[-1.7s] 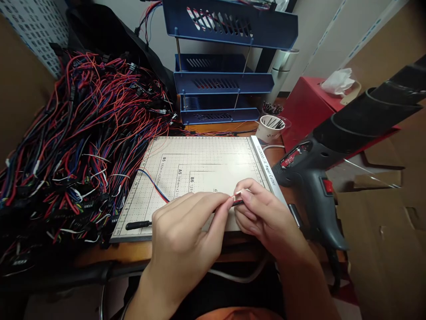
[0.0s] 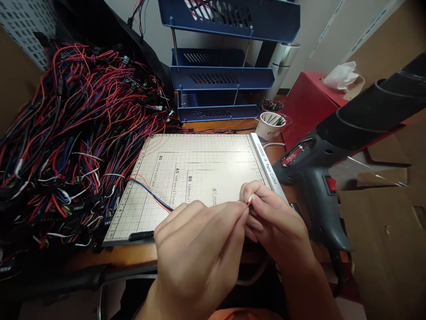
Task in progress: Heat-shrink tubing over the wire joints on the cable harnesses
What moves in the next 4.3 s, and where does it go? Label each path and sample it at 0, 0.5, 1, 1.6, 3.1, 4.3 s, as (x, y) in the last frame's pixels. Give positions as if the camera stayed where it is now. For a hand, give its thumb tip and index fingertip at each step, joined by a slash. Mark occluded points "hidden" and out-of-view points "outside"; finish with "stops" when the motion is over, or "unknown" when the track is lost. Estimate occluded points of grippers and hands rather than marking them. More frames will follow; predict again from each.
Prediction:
multicolored cable harness with black connectors: (170, 210) (169, 207) (200, 217) (166, 212) (196, 220) (196, 218)
left hand: (237, 211)/(246, 218) (234, 209)/(243, 214) (221, 204)/(230, 207) (237, 212)/(246, 213) (213, 217)/(221, 219) (206, 213)/(222, 216)
right hand: (249, 193)/(245, 205) (249, 193)/(246, 204) (242, 196)/(240, 208) (251, 195)/(247, 208) (235, 219)/(227, 221) (233, 215)/(228, 218)

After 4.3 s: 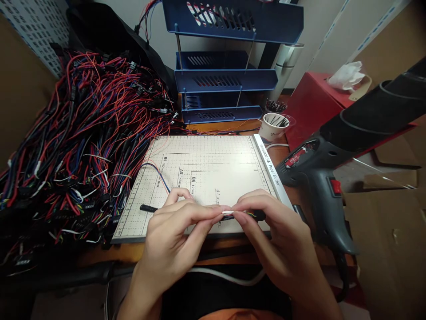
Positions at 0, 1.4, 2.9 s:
multicolored cable harness with black connectors: (200, 218) (201, 219) (195, 200)
left hand: (209, 214)/(225, 216) (217, 214)/(223, 217) (216, 202)/(225, 201)
right hand: (235, 215)/(231, 218) (238, 217)/(234, 219) (329, 172)/(329, 174)

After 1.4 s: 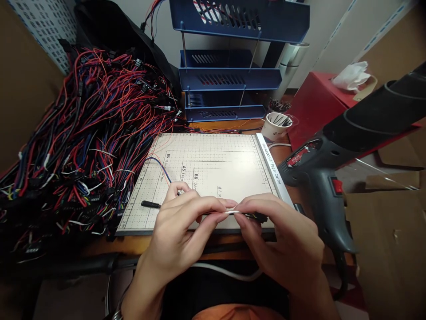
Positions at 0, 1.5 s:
multicolored cable harness with black connectors: (203, 213) (197, 196)
left hand: (219, 209)/(225, 212) (218, 198)/(227, 197)
right hand: (239, 212)/(236, 214) (331, 172)/(330, 174)

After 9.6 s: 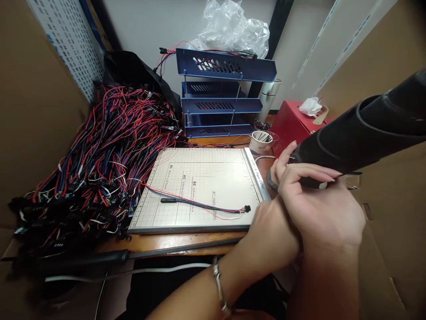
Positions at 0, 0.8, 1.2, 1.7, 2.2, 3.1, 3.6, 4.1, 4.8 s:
multicolored cable harness with black connectors: (193, 203) (191, 202) (201, 207) (207, 210) (201, 213) (211, 193) (107, 89) hidden hidden
left hand: (309, 228)/(311, 221) (225, 219)/(230, 223) (215, 211)/(221, 215) (211, 210)/(219, 204) (211, 208)/(219, 210) (191, 175)/(195, 167) (116, 117)/(119, 100) (92, 141)/(86, 153) (223, 146)/(220, 142)
right hand: (330, 159)/(295, 155) (306, 167)/(278, 153) (246, 204)/(246, 176) (227, 211)/(227, 209) (226, 209)/(223, 211) (242, 224)/(240, 227) (184, 240)/(195, 202) (207, 206)/(206, 197) (217, 189)/(216, 197)

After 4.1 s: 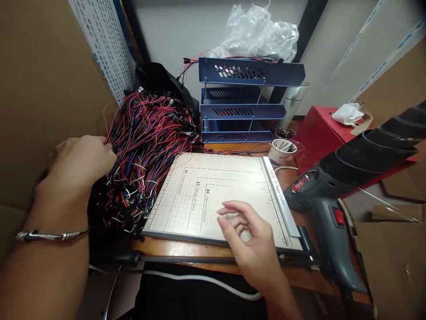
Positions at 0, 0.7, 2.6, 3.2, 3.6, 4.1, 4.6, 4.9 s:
multicolored cable harness with black connectors: hidden (237, 151) (232, 187) (216, 190) (212, 198) (210, 197) (217, 193) (221, 192)
left hand: (120, 144)/(114, 154) (239, 153)/(236, 148) (239, 213)/(255, 215) (203, 179)/(205, 172) (215, 178)/(218, 169) (217, 176)/(219, 161) unknown
right hand: (220, 218)/(220, 208) (232, 200)/(231, 208) unknown

